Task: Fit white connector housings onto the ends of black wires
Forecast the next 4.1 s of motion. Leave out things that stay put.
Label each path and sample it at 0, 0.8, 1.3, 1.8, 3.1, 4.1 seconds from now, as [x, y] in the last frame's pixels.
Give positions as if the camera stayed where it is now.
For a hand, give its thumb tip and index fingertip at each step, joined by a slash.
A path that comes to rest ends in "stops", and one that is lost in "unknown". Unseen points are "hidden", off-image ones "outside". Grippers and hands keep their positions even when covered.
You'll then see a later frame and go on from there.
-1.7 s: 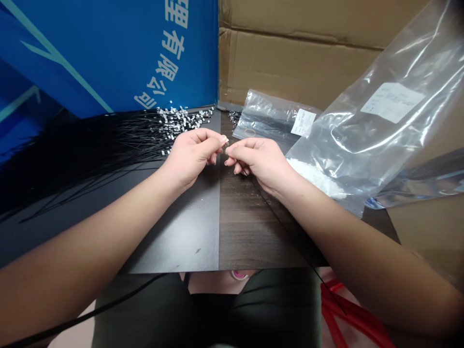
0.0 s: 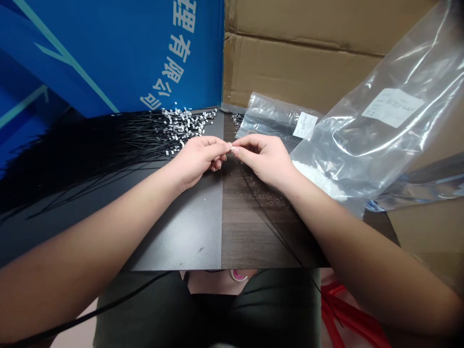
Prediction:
thin black wire: [271, 224] [253, 224] [242, 226] [243, 227] [241, 230] [221, 231]
left hand: [235, 149]/[225, 157] [238, 152]/[233, 155] [233, 154]/[230, 156] [235, 157]/[235, 159] [231, 158]/[230, 161] [232, 157]/[231, 162]
right hand: [232, 150]/[230, 151] [238, 144]/[236, 146] [234, 144]/[235, 151] [237, 149]/[242, 153] stops

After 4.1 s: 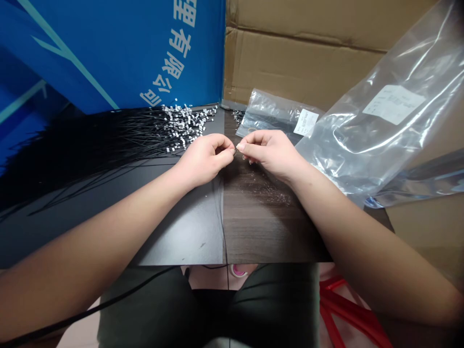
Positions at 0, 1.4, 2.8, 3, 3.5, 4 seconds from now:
thin black wire: [223, 227] [220, 227] [223, 226] [221, 226] [220, 227] [207, 224]

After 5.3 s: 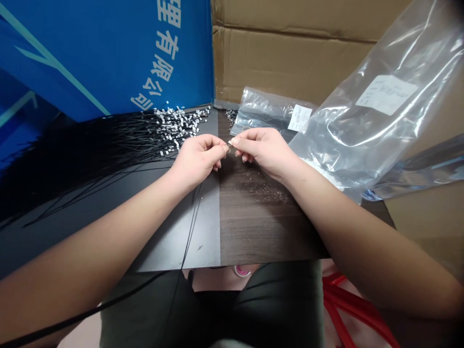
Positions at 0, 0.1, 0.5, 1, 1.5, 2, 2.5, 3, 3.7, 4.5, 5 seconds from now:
thin black wire: [192, 225] [192, 225] [192, 224] [190, 225] [190, 225] [192, 226] [192, 226] [193, 221] [172, 205] hidden hidden
small white connector housing: [231, 142] [231, 142] [231, 143] [231, 143] [231, 143] [231, 145] [231, 147] [230, 143] [223, 154] hidden hidden
right hand: [228, 142]/[236, 149] [229, 141]/[237, 148] [230, 146]/[235, 150] [230, 146]/[235, 150] [229, 146]/[235, 151] [228, 148]/[234, 152] [231, 150]/[234, 154] [233, 139]/[235, 148] [254, 122]/[255, 128] [252, 128]/[251, 130] [237, 124]/[234, 127]

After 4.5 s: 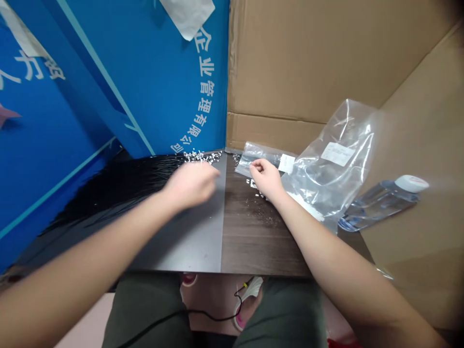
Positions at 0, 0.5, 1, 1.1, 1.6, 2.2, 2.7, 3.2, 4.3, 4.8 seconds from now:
thin black wire: hidden hidden hidden hidden [250, 125] [238, 228] [232, 224] [234, 225] [238, 226] [259, 237]
right hand: [252, 167]/[251, 169] [242, 164]/[240, 165] [239, 165]/[237, 165] [238, 162]/[237, 162] [288, 54]/[278, 65] [241, 161]/[247, 166] [240, 164]/[238, 169] [239, 168]/[240, 169] [249, 161]/[252, 164] [256, 159]/[259, 163]

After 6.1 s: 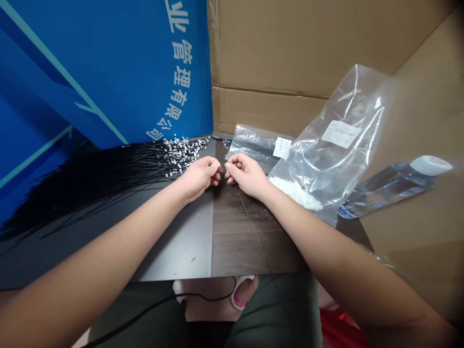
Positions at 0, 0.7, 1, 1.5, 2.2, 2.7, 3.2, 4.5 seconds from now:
thin black wire: [254, 230] [248, 236] stops

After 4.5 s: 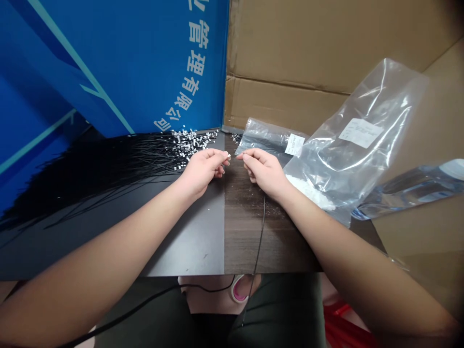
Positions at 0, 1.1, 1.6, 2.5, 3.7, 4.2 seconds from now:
thin black wire: [261, 237] [269, 234] [274, 236] [279, 238] stops
left hand: [232, 156]/[227, 161] [229, 154]/[227, 160] [235, 158]/[230, 163] [237, 161]/[234, 164] [238, 160]/[235, 164] [238, 160]/[234, 168]
right hand: [243, 155]/[238, 160] [232, 165]/[238, 168] [232, 167]/[234, 170] [235, 168]/[238, 169] stops

